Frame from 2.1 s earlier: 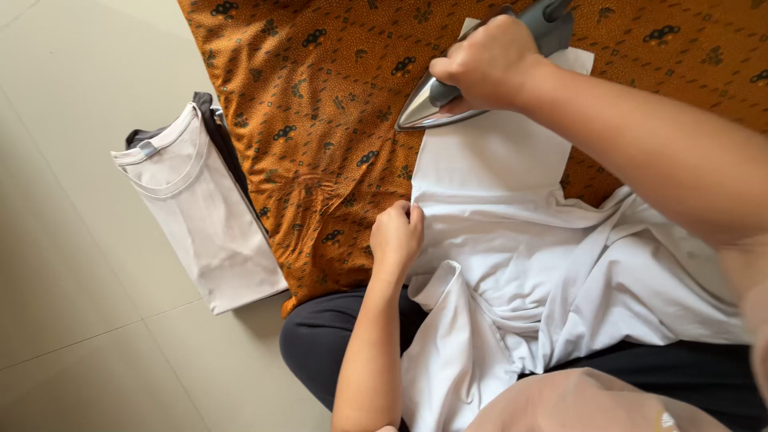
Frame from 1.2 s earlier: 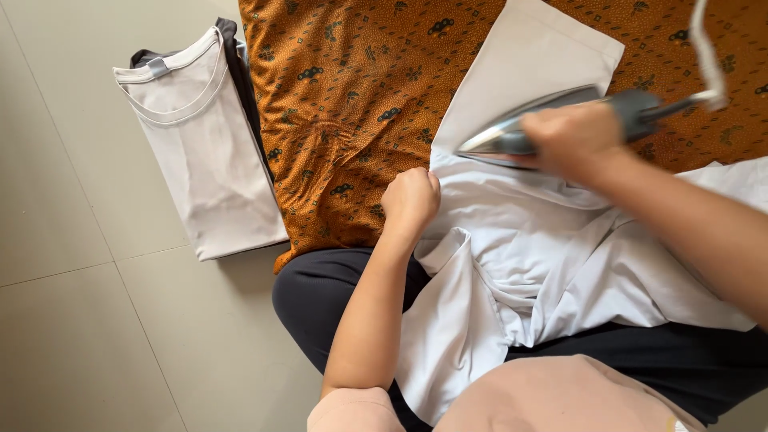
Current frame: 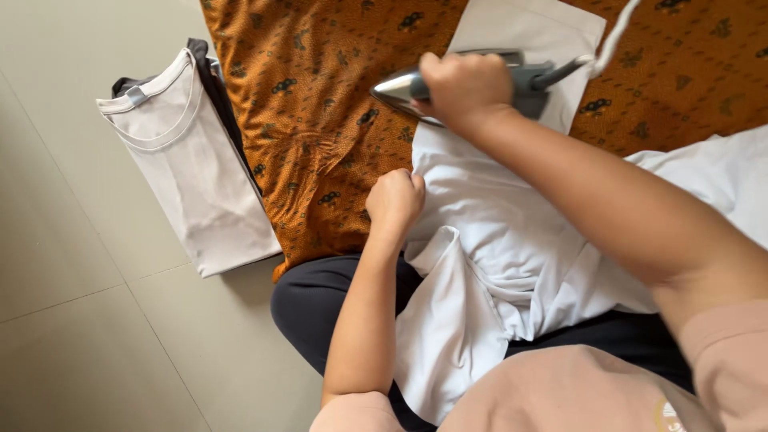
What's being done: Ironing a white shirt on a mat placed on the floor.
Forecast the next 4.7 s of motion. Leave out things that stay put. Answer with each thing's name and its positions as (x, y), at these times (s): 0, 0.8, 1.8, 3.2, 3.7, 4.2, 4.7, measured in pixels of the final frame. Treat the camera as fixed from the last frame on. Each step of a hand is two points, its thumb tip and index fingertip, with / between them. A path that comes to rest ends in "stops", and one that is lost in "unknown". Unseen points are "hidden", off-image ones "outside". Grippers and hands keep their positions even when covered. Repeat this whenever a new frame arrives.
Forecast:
grey electric iron: (466, 88) (500, 116) (635, 20) (660, 16) outside (464, 79) (480, 130)
white T-shirt: (528, 240) (533, 240) (546, 246) (337, 68) (370, 114) (347, 121) (353, 116)
left hand: (413, 175)/(410, 186) (419, 179)/(413, 189) (427, 181)/(425, 178) (457, 159)/(463, 145) (465, 215)/(474, 199) (472, 210)/(484, 200) (472, 197)/(473, 195)
right hand: (415, 102)/(441, 81) (448, 135)/(473, 110) (606, 13)/outside outside outside (439, 47)/(469, 37) (463, 105)/(495, 95)

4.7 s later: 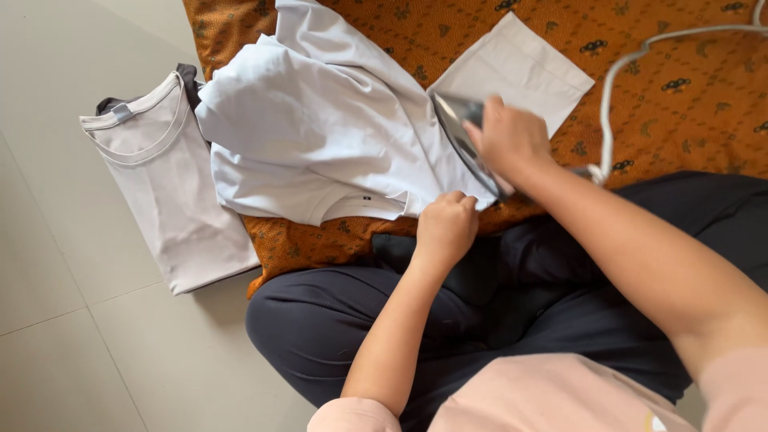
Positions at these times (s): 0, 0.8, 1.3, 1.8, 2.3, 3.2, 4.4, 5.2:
grey electric iron: (478, 146) (486, 136) (497, 138) (505, 137) (519, 145) (524, 172) (531, 36) outside
white T-shirt: (354, 130) (358, 135) (362, 129) (369, 125) (371, 129) (365, 119) (352, 128) (362, 122)
left hand: (470, 210)/(471, 208) (452, 242)/(459, 244) (459, 266)/(468, 265) (459, 240)/(459, 244) (474, 216)/(459, 206) (455, 210)/(454, 200) (480, 211)/(477, 203) (482, 207)/(472, 204)
right hand: (462, 122)/(492, 115) (463, 108)/(492, 99) (467, 99)/(492, 89) (467, 99)/(493, 89) (467, 99)/(490, 91) (473, 132)/(499, 120) (475, 64)/(510, 36) (486, 25)/(515, 8)

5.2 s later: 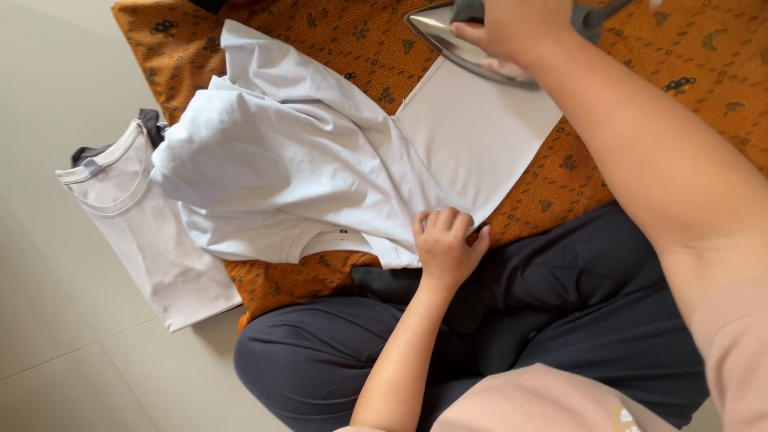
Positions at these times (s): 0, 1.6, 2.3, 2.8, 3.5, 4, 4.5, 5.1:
grey electric iron: (498, 38) outside stops
white T-shirt: (342, 162) (391, 250) (384, 356) (327, 414) (430, 94) (430, 91) (384, 101) (347, 148)
left hand: (480, 226)/(469, 226) (554, 297)/(574, 297) unknown
right hand: (453, 35)/(482, 10) (550, 104)/(556, 92) outside unknown

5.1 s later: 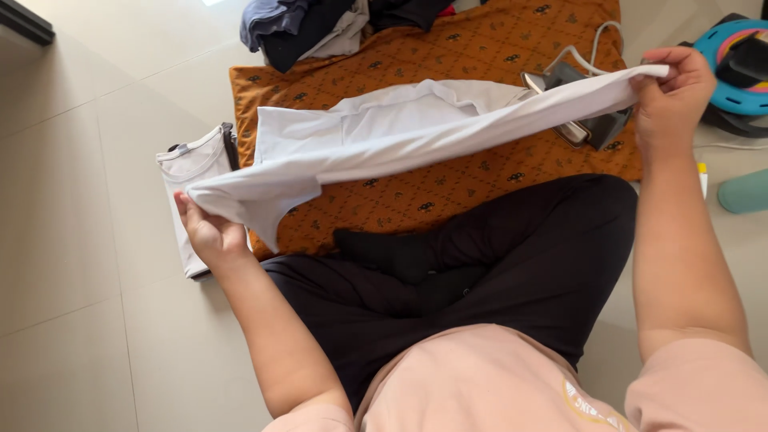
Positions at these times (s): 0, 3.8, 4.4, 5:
grey electric iron: (582, 106) (582, 106) (582, 106) (646, 79)
white T-shirt: (408, 134) (443, 104) (461, 173) (465, 172)
left hand: (183, 202)/(175, 194) (243, 174)/(234, 166) (337, 233)/(330, 229) (447, 263)/(441, 247)
right hand: (633, 72)/(650, 60) (707, 55)/(736, 42) (647, 192)/(646, 191) (668, 134)/(686, 126)

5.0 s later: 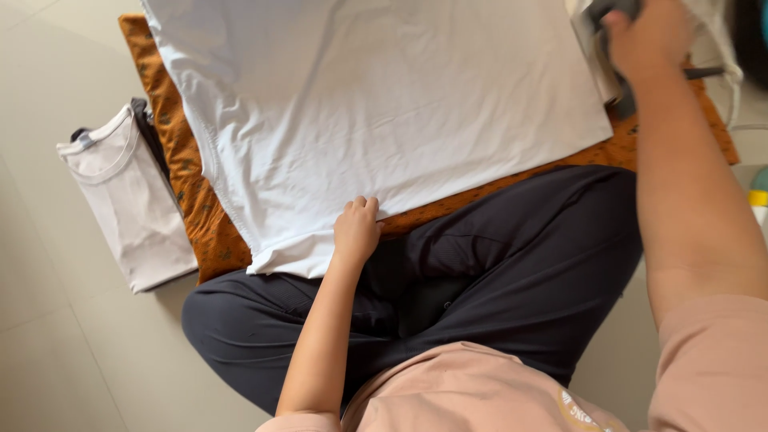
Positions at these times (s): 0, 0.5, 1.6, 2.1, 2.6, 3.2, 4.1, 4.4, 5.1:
grey electric iron: (612, 50) (399, 168) (328, 175) (278, 198) (225, 214) (242, 208) (214, 150) (191, 176) (197, 177)
white T-shirt: (384, 108) (387, 134) (376, 136) (360, 136) (341, 147) (355, 157) (351, 149) (322, 120) (331, 140)
left hand: (383, 224)/(374, 209) (360, 236)/(364, 237) (279, 231)/(277, 230) (287, 258)/(279, 247) (285, 248)/(272, 250) (295, 258)/(265, 250) (274, 201)/(270, 210) (262, 208)/(262, 209) (234, 201)/(236, 205)
right hand: (615, 21)/(638, 6) (418, 196)/(433, 174) (388, 178)/(413, 155) (362, 210)/(375, 189) (335, 215)/(344, 196) (294, 228)/(308, 209) (368, 99)/(398, 78) (336, 180)/(347, 154) (285, 195)/(288, 184)

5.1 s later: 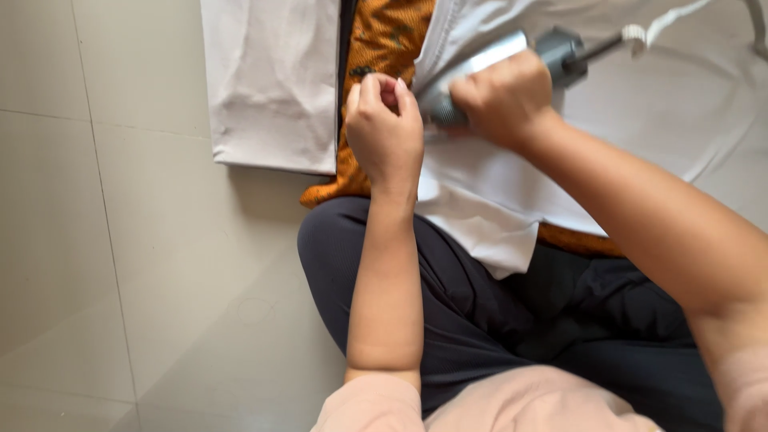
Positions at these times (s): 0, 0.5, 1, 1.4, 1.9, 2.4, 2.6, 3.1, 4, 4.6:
grey electric iron: (498, 82) (562, 112) (651, 1) (513, 16) (502, 1) outside (518, 22) (478, 76) (605, 185) outside
white T-shirt: (606, 114) (624, 61) (606, 117) (658, 54) (679, 58) (678, 66) (682, 70) (648, 117) (648, 117) (668, 124)
left hand: (399, 82)/(395, 91) (417, 87)/(409, 89) (422, 98)/(411, 92) (425, 100)/(418, 93) (420, 123)/(420, 118) (426, 132)/(425, 124) (420, 121)/(409, 109) (417, 67)/(406, 83) (441, 118)/(423, 112) (596, 207)/(608, 195)
right hand: (448, 111)/(475, 107) (497, 135)/(553, 128) outside outside outside outside outside (482, 20)/(514, 36) (538, 208)/(565, 186) (766, 271)/outside

